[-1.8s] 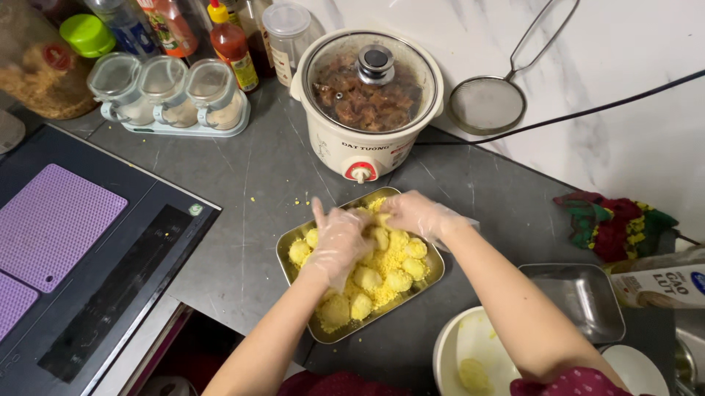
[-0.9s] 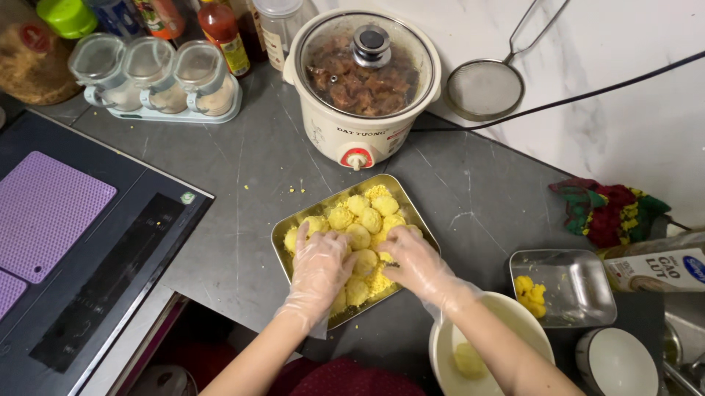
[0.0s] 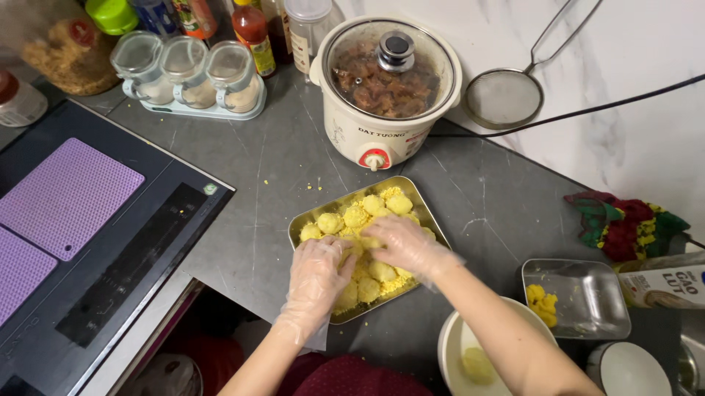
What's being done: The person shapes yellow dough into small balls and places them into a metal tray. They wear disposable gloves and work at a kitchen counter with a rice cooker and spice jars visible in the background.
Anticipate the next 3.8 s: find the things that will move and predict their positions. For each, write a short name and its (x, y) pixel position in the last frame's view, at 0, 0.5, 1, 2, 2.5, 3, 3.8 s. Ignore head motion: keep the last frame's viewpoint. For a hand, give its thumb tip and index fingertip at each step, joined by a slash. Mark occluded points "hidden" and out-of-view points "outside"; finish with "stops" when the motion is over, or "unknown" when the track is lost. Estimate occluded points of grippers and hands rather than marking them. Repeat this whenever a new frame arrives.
yellow dough ball: (381, 270) (381, 270) (376, 276) (367, 289) stops
left hand: (357, 258)/(350, 249) (346, 278)/(341, 267) (344, 287)/(351, 281) (351, 287)/(348, 265) (333, 296)/(334, 281) (350, 308)/(344, 298) (363, 301)/(355, 301)
right hand: (374, 255)/(364, 240) (373, 249)/(375, 237) (385, 294)/(368, 268) (379, 264)/(381, 257) (367, 281)/(366, 277) (376, 276)/(375, 268) (386, 249)/(385, 259)

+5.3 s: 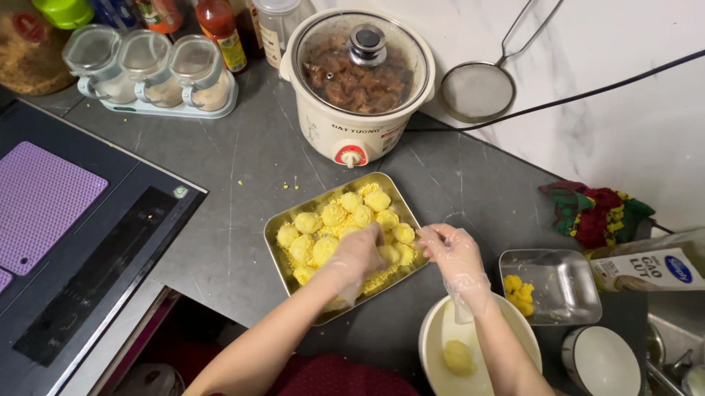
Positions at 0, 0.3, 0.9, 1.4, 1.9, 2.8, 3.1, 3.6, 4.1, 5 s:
yellow dough ball: (377, 200) (377, 200) (377, 200) (377, 200) (377, 200) (377, 200) (377, 200) (377, 200) (377, 200) (372, 226)
left hand: (387, 274)/(384, 251) (408, 242)/(399, 239) (401, 265)/(383, 237) (396, 261)/(386, 240) (380, 258)/(378, 226) (386, 256)/(379, 233) (386, 265)/(381, 242) (378, 245)/(375, 248) (361, 234)/(352, 224) (374, 222)/(364, 208)
right hand: (418, 232)/(417, 234) (393, 236)/(399, 229) (382, 243)/(390, 233) (379, 247)/(387, 240) (389, 260)/(395, 250) (385, 245)/(383, 238) (388, 245)/(385, 240) (380, 256)/(380, 247) (393, 211)/(392, 208) (367, 224)/(377, 217)

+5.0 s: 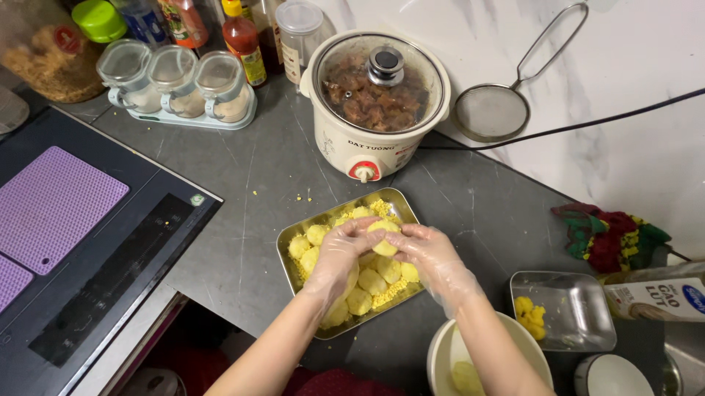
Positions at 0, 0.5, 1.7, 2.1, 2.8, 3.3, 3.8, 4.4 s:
yellow dough ball: (361, 213) (361, 213) hidden hidden hidden hidden hidden (376, 216)
left hand: (387, 234)/(377, 220) (393, 244)/(382, 230) (376, 240)/(380, 209) (382, 233)/(374, 221) (380, 223)/(374, 222) (356, 231)/(365, 223) (354, 218)/(365, 215) (396, 232)/(376, 216)
right hand: (381, 236)/(390, 229) (384, 235)/(392, 229) (393, 226)/(398, 220) (385, 235)/(393, 224) (381, 239)/(391, 228) (379, 240)/(382, 223) (408, 222)/(411, 212) (374, 218)/(385, 210)

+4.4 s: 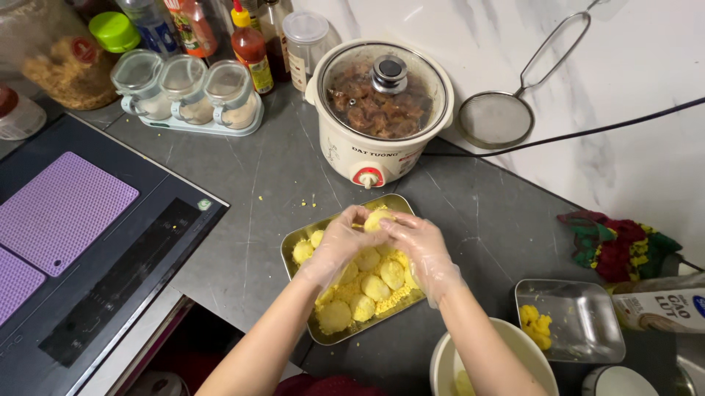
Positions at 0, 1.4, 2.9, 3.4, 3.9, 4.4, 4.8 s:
yellow dough ball: (377, 221) (376, 219) (361, 238) (360, 242) (359, 240) (342, 235) (348, 240)
left hand: (396, 237)/(377, 221) (352, 238)/(354, 239) (370, 249)/(358, 228) (363, 234)/(357, 227) (371, 255)/(360, 232) (349, 240)/(341, 229) (342, 231)/(343, 222)
right hand: (375, 222)/(385, 215) (376, 214)/(389, 202) (364, 234)/(367, 225) (353, 243)/(363, 232) (360, 236)/(366, 228) (376, 222)/(378, 222) (406, 237)/(413, 229)

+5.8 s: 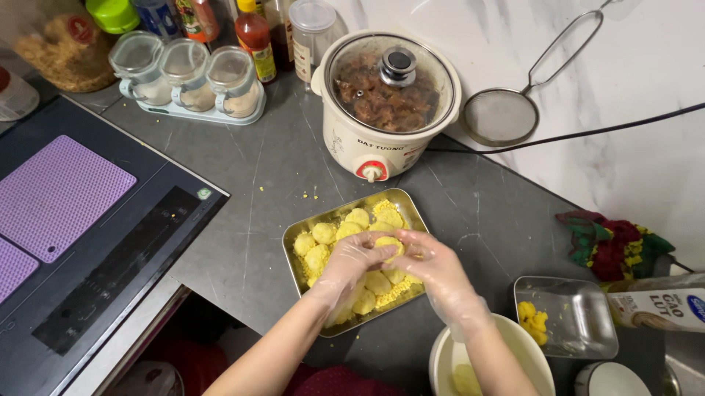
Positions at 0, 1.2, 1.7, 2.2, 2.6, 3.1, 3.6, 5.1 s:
yellow dough ball: (388, 247) (379, 235) (389, 242) (390, 241) (382, 231) (414, 240) stops
yellow dough ball: (418, 272) (418, 272) (418, 272) (418, 272) (419, 272) (436, 256) (398, 235) (397, 250)
left hand: (407, 248)/(397, 237) (388, 231)/(380, 207) (401, 249)/(390, 227) (400, 244)/(390, 226) (390, 234)/(381, 218) (418, 243)/(422, 227) (399, 228)/(396, 224) (411, 266)/(397, 234)
right hand: (386, 260)/(396, 232) (389, 240)/(393, 232) (393, 238)/(399, 233) (410, 221)/(408, 224) (425, 263)/(412, 251) (432, 271)/(439, 246) (423, 244)/(423, 237) (394, 245)/(403, 241)

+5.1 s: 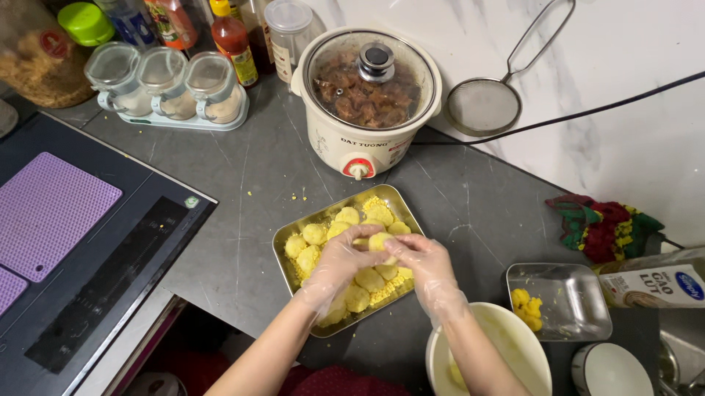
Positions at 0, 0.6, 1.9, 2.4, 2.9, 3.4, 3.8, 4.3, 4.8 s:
yellow dough ball: (382, 246) (384, 247) (325, 246) (310, 253) (295, 253) (298, 254) (348, 265) (351, 262) (361, 274)
yellow dough ball: (369, 279) (369, 279) (369, 279) (387, 272) stops
left hand: (397, 261)/(382, 230) (391, 248)/(383, 230) (324, 242)/(321, 233) (310, 250)/(307, 238) (295, 250)/(294, 235) (298, 250)/(296, 237) (342, 250)/(347, 247) (360, 261)/(349, 244) (364, 279)/(371, 269)
right hand: (380, 242)/(389, 237) (378, 246)/(388, 237) (387, 259)/(388, 250) (387, 275)/(393, 263) (326, 294)/(340, 278) (335, 301)/(336, 292) (356, 254)/(354, 241) (349, 273)/(362, 250) (394, 260)/(398, 245)

